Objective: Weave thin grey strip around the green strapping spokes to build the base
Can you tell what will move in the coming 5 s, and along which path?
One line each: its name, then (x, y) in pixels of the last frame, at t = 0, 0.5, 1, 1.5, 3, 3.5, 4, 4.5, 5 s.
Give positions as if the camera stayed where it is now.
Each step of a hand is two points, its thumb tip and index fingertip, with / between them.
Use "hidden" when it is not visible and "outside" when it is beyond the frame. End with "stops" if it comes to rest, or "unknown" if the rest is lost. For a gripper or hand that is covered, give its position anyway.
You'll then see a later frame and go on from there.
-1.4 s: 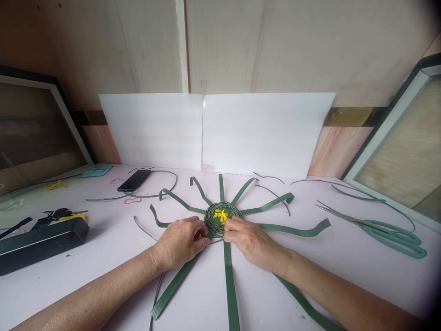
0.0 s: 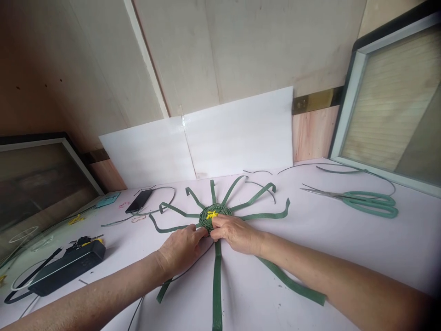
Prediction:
thin grey weaving strip: (176, 277) (206, 250) (206, 249) (200, 256) (142, 236) (157, 218) (150, 232) (128, 256) (177, 208)
left hand: (196, 243)/(204, 239) (190, 248)/(204, 240) (197, 245)/(207, 238) (202, 238)/(205, 241) (210, 246)/(203, 248) (203, 228)/(209, 232) (202, 231)/(203, 233) (190, 233)/(191, 236) (192, 234)/(199, 231)
right hand: (223, 233)/(219, 243) (224, 232)/(219, 243) (224, 232)/(218, 242) (225, 232)/(219, 243) (224, 232)/(220, 241) (221, 230)/(215, 233) (214, 229)/(212, 231) stops

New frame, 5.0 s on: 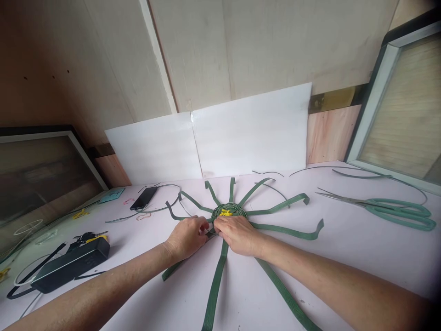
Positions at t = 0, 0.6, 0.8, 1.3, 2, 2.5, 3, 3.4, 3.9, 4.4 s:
thin grey weaving strip: (185, 208) (205, 246) (205, 246) (180, 276) (176, 280) (156, 274) (207, 239) (142, 248) (166, 218) (161, 243)
left hand: (201, 236)/(208, 233) (205, 227)/(208, 229) (208, 233)/(206, 234) (212, 238)/(210, 227) (198, 242)/(206, 239) (200, 238)/(206, 236) (203, 234)/(213, 234) (204, 233)/(213, 233) (212, 223)/(212, 229) (208, 229)/(211, 236)
right hand: (225, 232)/(220, 235) (222, 234)/(219, 242) (224, 235)/(220, 244) (225, 236)/(218, 243) (229, 238)/(225, 244) (233, 241)/(226, 247) (227, 239)/(217, 241) (237, 245)/(214, 250) (240, 253)/(218, 254) (253, 232)/(248, 244)

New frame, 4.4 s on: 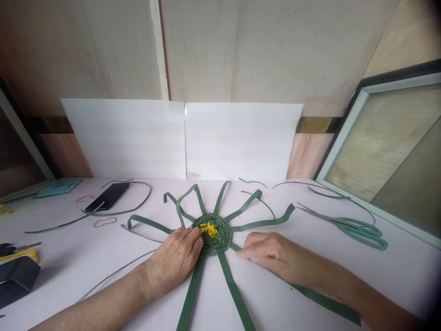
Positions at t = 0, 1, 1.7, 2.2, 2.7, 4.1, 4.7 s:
thin grey weaving strip: (127, 265) (135, 279) (125, 284) (127, 285) (126, 287) (120, 297) (125, 294)
left hand: (194, 245)/(196, 252) (203, 265)/(209, 268) (205, 266)/(208, 269) (204, 269)/(206, 271) (199, 270)/(202, 274) (197, 261)/(202, 270) (197, 260)/(201, 271)
right hand: (250, 253)/(242, 267) (217, 247)/(205, 231) (215, 256)/(217, 267) (216, 254)/(215, 271) (215, 259)/(214, 273) (216, 265)/(216, 274) (217, 265)/(214, 271)

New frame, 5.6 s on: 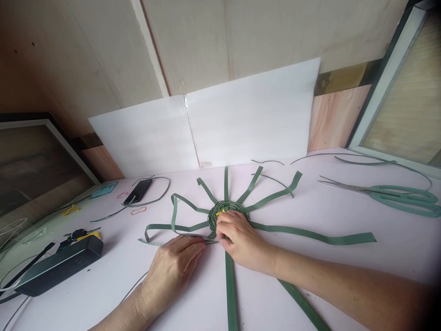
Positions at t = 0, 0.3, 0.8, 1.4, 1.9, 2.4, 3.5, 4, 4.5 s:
thin grey weaving strip: (207, 242) (207, 243) (148, 277) (126, 313) (208, 240) (205, 240) (177, 220) (177, 219) (169, 222)
left hand: (198, 251)/(208, 249) (199, 237)/(201, 243) (197, 240)/(201, 244) (199, 246)/(204, 252) (202, 216)/(203, 224) (207, 214)/(209, 219) (190, 256)/(194, 259) (166, 278)/(148, 301) (207, 241)/(209, 246)

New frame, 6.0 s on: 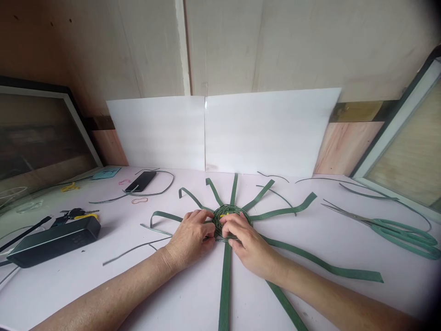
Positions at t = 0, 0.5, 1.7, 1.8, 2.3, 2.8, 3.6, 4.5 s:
thin grey weaving strip: (145, 245) (142, 238) (134, 276) (131, 280) (132, 264) (127, 280) (143, 252) (140, 258)
left hand: (208, 237)/(210, 241) (208, 236)/(211, 239) (211, 244)/(214, 248) (211, 247)/(215, 250) (210, 251)/(214, 250) (212, 241)/(216, 247) stops
right hand: (240, 243)/(226, 240) (239, 239)/(226, 233) (231, 242)/(224, 241) (231, 242)/(225, 240) (232, 242)/(227, 241) (231, 242)/(229, 242) (295, 226)/(278, 240) (230, 243)/(226, 251)

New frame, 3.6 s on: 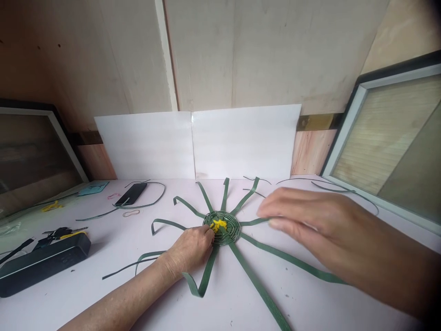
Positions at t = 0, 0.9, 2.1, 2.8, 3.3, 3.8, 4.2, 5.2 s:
thin grey weaving strip: (138, 262) (135, 268) (176, 280) (150, 268) (190, 228) (175, 211) (172, 214) (171, 272)
left hand: (206, 242)/(208, 247) (206, 242)/(208, 249) (213, 243)/(206, 244) (209, 241)/(210, 235) (190, 225)/(195, 213) (189, 247)/(182, 255) (190, 245)/(190, 243) (201, 240)/(201, 234)
right hand: (264, 217)/(253, 229) (221, 244)/(217, 252) (219, 247)/(214, 253) (215, 242)/(215, 242) (217, 243)/(213, 245) (219, 243)/(215, 246) (220, 244)/(215, 247) (217, 246)/(212, 246)

